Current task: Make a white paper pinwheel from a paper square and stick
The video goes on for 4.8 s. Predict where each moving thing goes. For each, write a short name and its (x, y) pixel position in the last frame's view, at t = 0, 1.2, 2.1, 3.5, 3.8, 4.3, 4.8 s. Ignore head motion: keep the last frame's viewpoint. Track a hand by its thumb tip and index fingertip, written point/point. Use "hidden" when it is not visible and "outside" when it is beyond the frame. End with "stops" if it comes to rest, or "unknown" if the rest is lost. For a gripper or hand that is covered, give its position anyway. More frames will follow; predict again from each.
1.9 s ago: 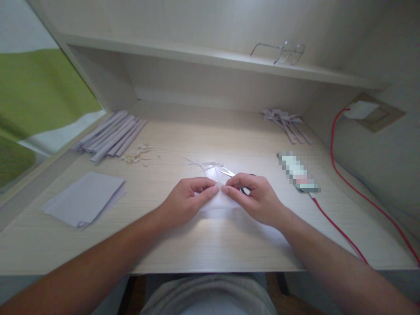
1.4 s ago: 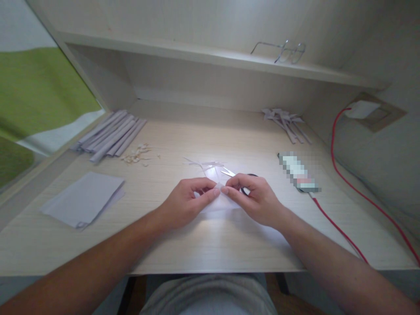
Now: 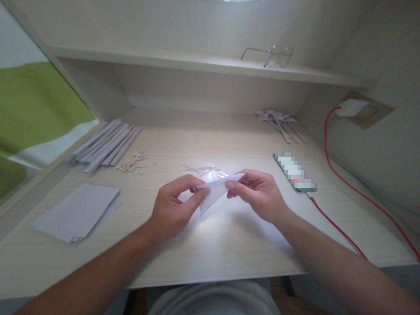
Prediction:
white paper square: (214, 190) (208, 182) (218, 195) (219, 199) (218, 199) (213, 189) (211, 184)
left hand: (208, 191)/(207, 193) (203, 184)/(195, 196) (208, 185)/(200, 199) (216, 200)/(215, 203) (215, 201)/(213, 204) (213, 191)/(206, 197) (209, 188)/(201, 200)
right hand: (226, 186)/(227, 186) (215, 200)/(220, 205) (226, 191)/(223, 193) (236, 177)/(233, 180) (231, 180)/(231, 186) (214, 203)/(218, 214) (215, 202)/(224, 216)

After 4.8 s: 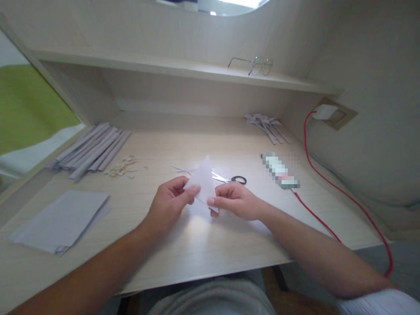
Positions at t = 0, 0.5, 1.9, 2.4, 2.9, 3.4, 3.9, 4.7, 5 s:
white paper square: (203, 184) (197, 176) (211, 205) (203, 191) (213, 175) (215, 176) (211, 171) (208, 175) (210, 183)
left hand: (201, 187)/(194, 200) (194, 181)/(188, 195) (209, 203)/(201, 211) (199, 189)/(195, 194) (208, 198)/(207, 207) (207, 196)/(201, 208) (200, 189)/(195, 199) (194, 188)/(195, 187) (189, 191)/(200, 189)
right hand: (207, 201)/(216, 214) (209, 200)/(216, 212) (222, 179)/(224, 197) (209, 196)/(212, 205) (213, 186)/(215, 197) (213, 189)/(216, 200) (227, 176)/(231, 158) (224, 186)/(220, 186) (222, 182)/(218, 191)

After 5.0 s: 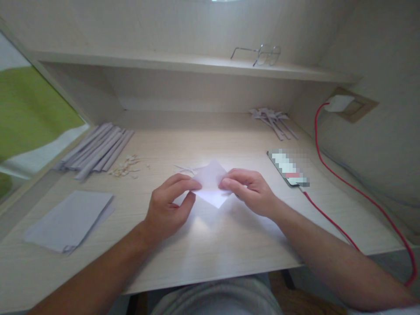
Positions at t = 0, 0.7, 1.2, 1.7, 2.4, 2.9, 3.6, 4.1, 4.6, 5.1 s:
white paper square: (213, 184) (215, 195) (213, 185) (211, 191) (207, 218) (210, 210) (197, 182) (187, 174) (161, 157) (178, 162)
black-handled scissors: (238, 185) (238, 185) (238, 185) (238, 185) (238, 185) (238, 185) (237, 183) (233, 180) (241, 157) (230, 156)
left hand: (191, 192)/(202, 189) (201, 203)/(212, 201) (195, 196)/(206, 190) (202, 188)/(199, 178) (204, 209)/(202, 214) (208, 207)/(207, 213) (195, 179)/(194, 186) (185, 171)/(185, 177) (162, 159)/(162, 157) (181, 166)/(179, 164)
right hand: (225, 182)/(221, 191) (220, 194)/(223, 187) (226, 185)/(221, 174) (224, 188)/(220, 175) (215, 203)/(209, 190) (218, 192)/(214, 177) (245, 184)/(246, 188) (244, 187)/(244, 187) (242, 163)/(246, 162) (223, 162)/(226, 166)

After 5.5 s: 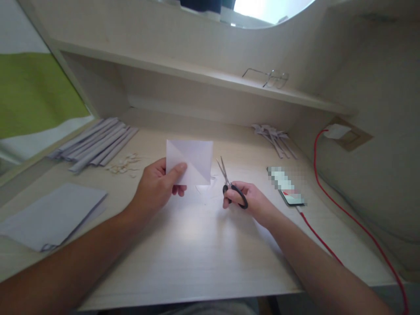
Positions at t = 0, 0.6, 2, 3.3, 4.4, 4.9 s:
white paper square: (189, 163) (207, 186) (196, 176) (190, 169) stops
black-handled scissors: (228, 184) (235, 183) (229, 189) (214, 209) (216, 208) (217, 207)
left hand: (190, 164)/(185, 177) (204, 188)/(199, 197) (189, 179)/(178, 202) (182, 175)/(174, 196) (187, 177)/(177, 198) (188, 178)/(176, 199)
right hand: (222, 192)/(227, 203) (218, 197)/(226, 194) (218, 208)/(226, 205) (210, 228)/(225, 227) stops

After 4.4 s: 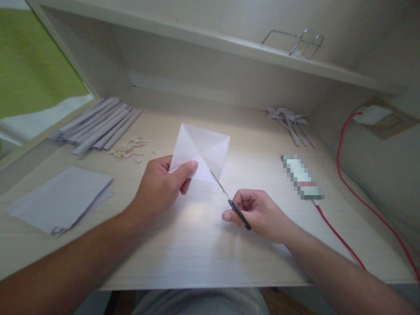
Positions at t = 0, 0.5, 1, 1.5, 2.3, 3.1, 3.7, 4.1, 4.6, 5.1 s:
white paper square: (199, 155) (200, 156) (204, 159) (205, 160) (209, 163) (183, 133) (225, 187) (228, 181) (200, 149) (203, 153)
black-handled scissors: (230, 200) (229, 200) (229, 200) (229, 199) (230, 199) (232, 201) (257, 177) (258, 176) (234, 193) (232, 198)
left hand: (196, 164)/(186, 187) (197, 165)/(185, 188) (199, 168)/(188, 191) (200, 169)/(189, 192) (203, 173)/(190, 194) (186, 153)/(179, 169) (212, 183)/(204, 191) (219, 184)/(209, 200) (191, 158)/(184, 178) (194, 160)/(186, 181)
right hand: (221, 217)/(239, 217) (220, 216)/(238, 216) (221, 218)/(237, 216) (221, 216)/(239, 215) (222, 214)/(239, 215) (225, 221)/(239, 215) (237, 192)/(245, 194) (238, 190)/(243, 190) (227, 214)/(231, 212) (225, 219)/(235, 220)

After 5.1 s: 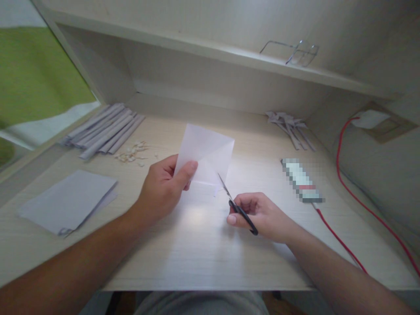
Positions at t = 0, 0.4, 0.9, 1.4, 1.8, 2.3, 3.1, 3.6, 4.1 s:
white paper square: (204, 157) (204, 157) (204, 156) (203, 157) (204, 157) (208, 162) (211, 165) (213, 167) (205, 157)
left hand: (195, 164)/(188, 184) (195, 165)/(187, 184) (195, 164)/(187, 184) (195, 163)/(187, 183) (196, 164)/(187, 183) (200, 168)/(190, 187) (203, 171)/(192, 190) (206, 173)/(194, 192) (197, 165)/(189, 184)
right hand: (225, 221)/(235, 223) (226, 223)/(236, 223) (225, 222)/(236, 222) (225, 219)/(240, 223) (226, 219)/(244, 224) (225, 220)/(240, 222) stops

